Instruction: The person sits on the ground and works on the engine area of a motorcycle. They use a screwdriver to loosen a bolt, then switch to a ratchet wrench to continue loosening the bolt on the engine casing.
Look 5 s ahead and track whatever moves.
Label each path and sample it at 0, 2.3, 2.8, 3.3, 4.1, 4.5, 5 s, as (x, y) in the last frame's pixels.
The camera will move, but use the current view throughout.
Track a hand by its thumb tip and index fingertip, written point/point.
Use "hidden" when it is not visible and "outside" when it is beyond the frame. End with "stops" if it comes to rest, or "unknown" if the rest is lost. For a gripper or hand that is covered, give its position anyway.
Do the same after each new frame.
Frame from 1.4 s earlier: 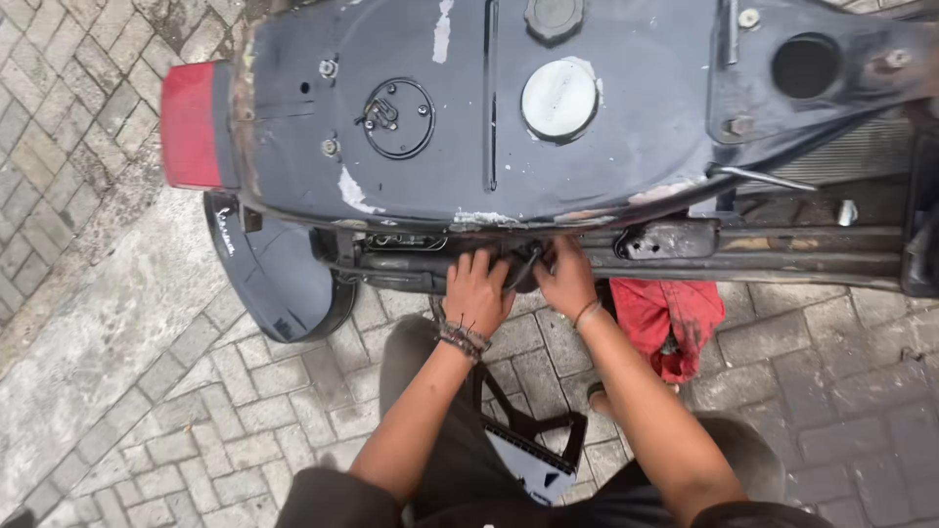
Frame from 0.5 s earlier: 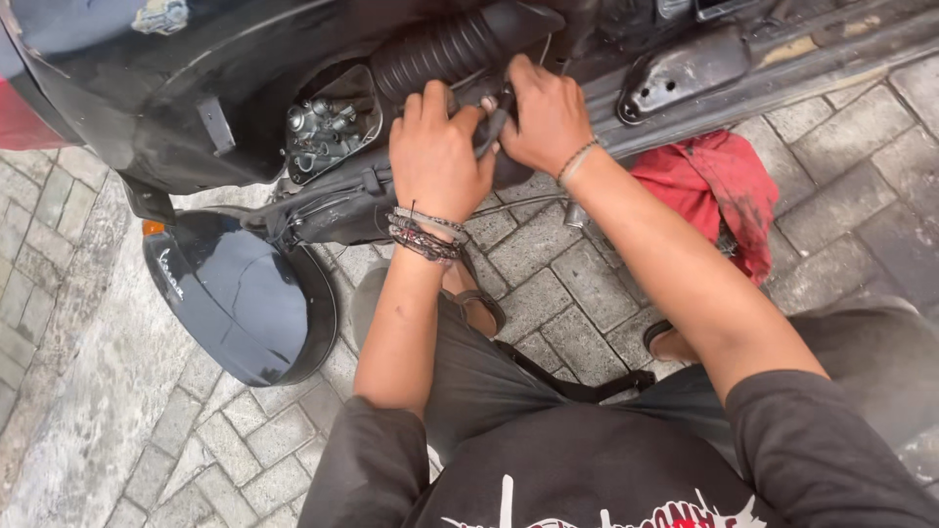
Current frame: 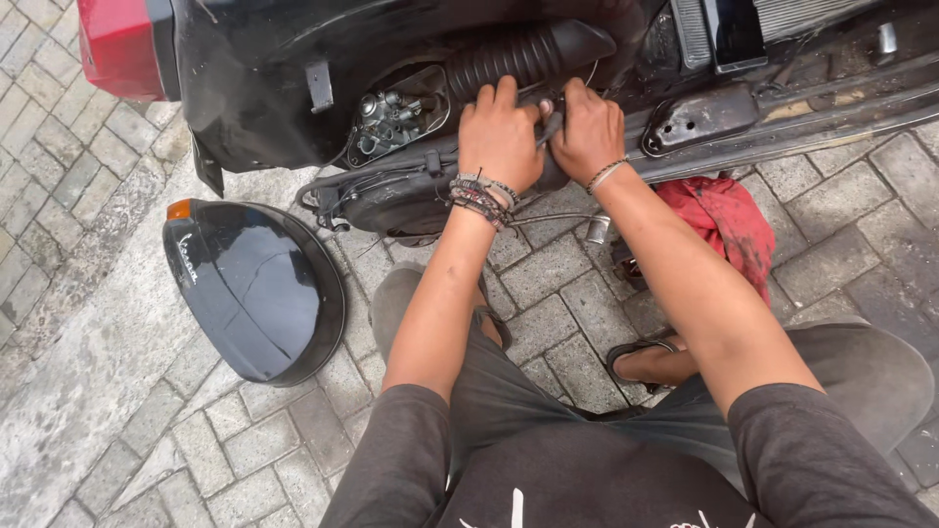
black spark plug cap with cable: (552, 125) hidden (573, 165) (548, 151) stops
red cloth bag: (722, 227) (722, 227) (722, 227) (724, 218) (727, 206) (707, 221) (707, 221)
black zippered tool pouch: (628, 261) (628, 261) (628, 261) (628, 261) (649, 235) (634, 242) (623, 278)

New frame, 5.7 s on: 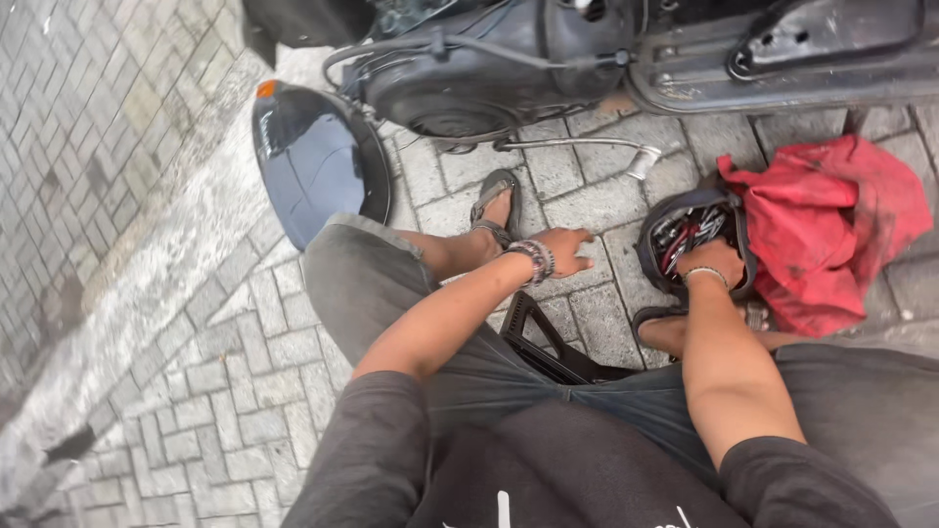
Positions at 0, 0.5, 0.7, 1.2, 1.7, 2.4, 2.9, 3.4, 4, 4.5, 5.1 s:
screwdriver with dark handle: hidden (709, 189) (545, 212) (441, 198) (447, 182) (451, 180) (448, 179) (441, 181) (443, 182) (450, 182) (461, 179)
left hand: (589, 265)/(587, 243) (509, 210)/(513, 181) (508, 237)/(514, 189) (442, 234)/(434, 192) (445, 230)/(438, 179) (451, 234)/(427, 172) (443, 225)/(420, 165) (444, 217)/(431, 199) (458, 213)/(462, 215) (463, 217)/(464, 224) (460, 204)/(477, 215)
right hand: (690, 254)/(711, 254) (698, 174)/(717, 170) (543, 204)/(551, 176) (447, 201)/(444, 173) (462, 184)/(455, 154) (479, 183)/(463, 155) (470, 170)/(453, 155) (434, 179)/(438, 168) (422, 188)/(433, 191) (435, 187)/(440, 184) (450, 178)/(458, 180)

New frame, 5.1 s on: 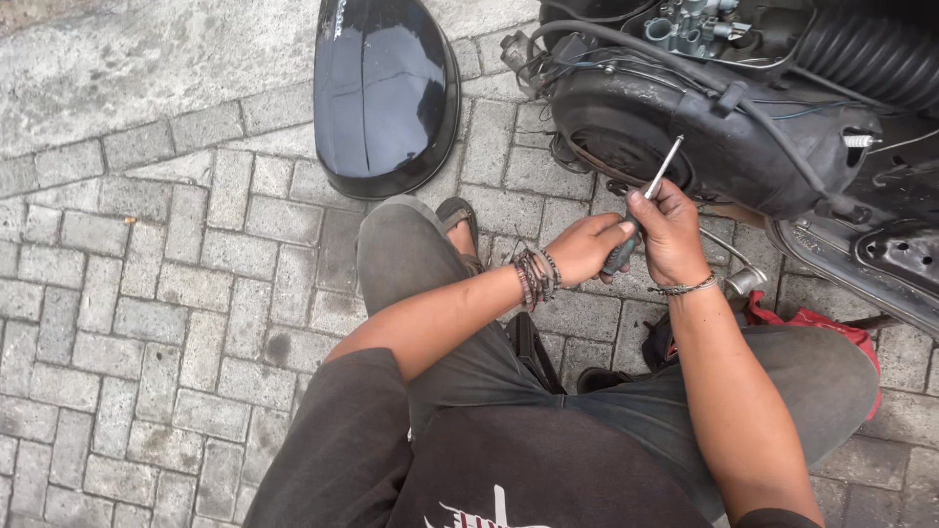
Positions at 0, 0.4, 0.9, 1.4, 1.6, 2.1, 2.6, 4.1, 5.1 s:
left hand: (631, 225)/(633, 242) (642, 226)/(633, 251) (629, 233)/(623, 250) (634, 263)/(599, 258) (631, 251)/(606, 260) (633, 249)/(613, 256) (625, 251)/(623, 254) (632, 264)/(614, 254) (622, 242)/(626, 254)
right hand: (633, 194)/(633, 198) (651, 200)/(639, 195) (650, 198)/(636, 186) (639, 202)/(637, 198) (646, 204)/(631, 186) (641, 205)/(636, 192) (643, 211)/(634, 188) (640, 201)/(638, 190) (654, 202)/(641, 185)

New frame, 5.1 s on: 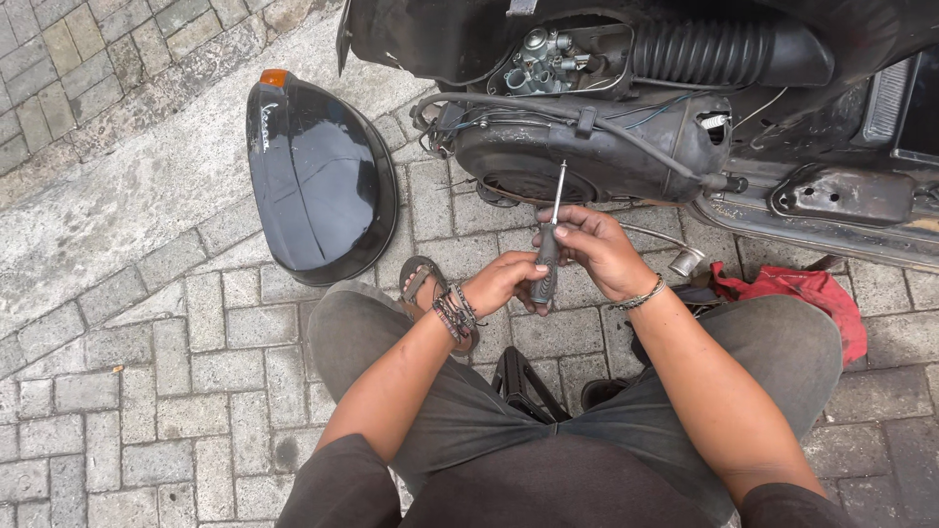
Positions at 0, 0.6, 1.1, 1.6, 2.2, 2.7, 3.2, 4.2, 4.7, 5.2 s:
left hand: (546, 270)/(554, 279) (542, 261)/(545, 266) (553, 264)/(552, 265) (550, 259)/(557, 265) (535, 243)/(552, 251) (539, 237)/(559, 247) (542, 230)/(563, 243) (554, 229)/(555, 238) stops
right hand: (550, 231)/(538, 218) (546, 227)/(538, 216) (553, 212)/(545, 213) (571, 173)/(551, 170) (565, 165)/(550, 167) stops

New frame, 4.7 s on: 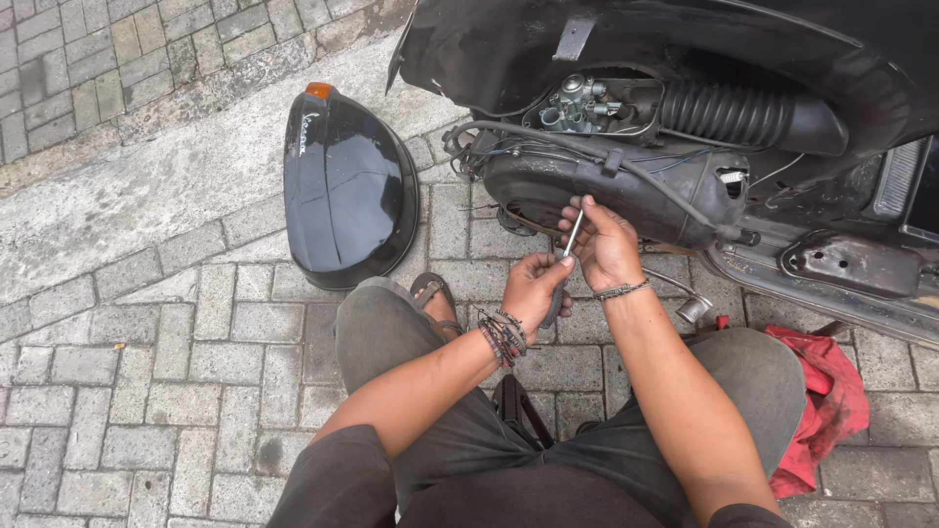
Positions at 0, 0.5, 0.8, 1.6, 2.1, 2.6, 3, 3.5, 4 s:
left hand: (571, 259)/(569, 266) (572, 259)/(568, 263) (559, 255)/(572, 262) (563, 257)/(571, 257) (559, 257)/(574, 253) (562, 255)/(572, 252) (562, 255)/(571, 249) (571, 260)/(575, 245) (571, 260)/(574, 241)

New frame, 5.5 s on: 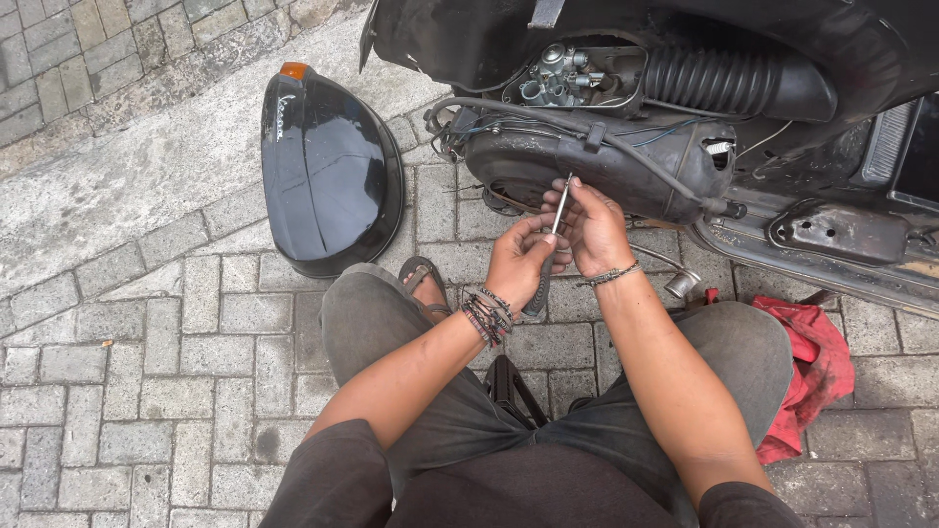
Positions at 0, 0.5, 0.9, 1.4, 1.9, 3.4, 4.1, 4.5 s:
red cloth bag: (813, 364) (813, 364) (813, 364) (813, 364) (813, 364) (790, 362) (883, 381) (883, 381)
screwdriver with dark handle: (552, 239) (553, 242) (546, 247) (674, 252) (715, 221) (772, 218) hidden hidden
small metal screw: (571, 176) (570, 179) (579, 182) (813, 221) hidden hidden hidden hidden
left hand: (554, 237)/(558, 219) (552, 240)/(560, 225) (547, 248)/(559, 236) (674, 252)/(688, 252) (716, 221)/(714, 218) (767, 231)/(773, 210) (778, 232)/(776, 205) (852, 243)/(861, 211)
right hand: (569, 181)/(557, 183) (572, 184)/(562, 189) (581, 192)/(571, 191) (802, 225)/(804, 227) (733, 223)/(735, 222) (696, 362)/(701, 353) outside outside

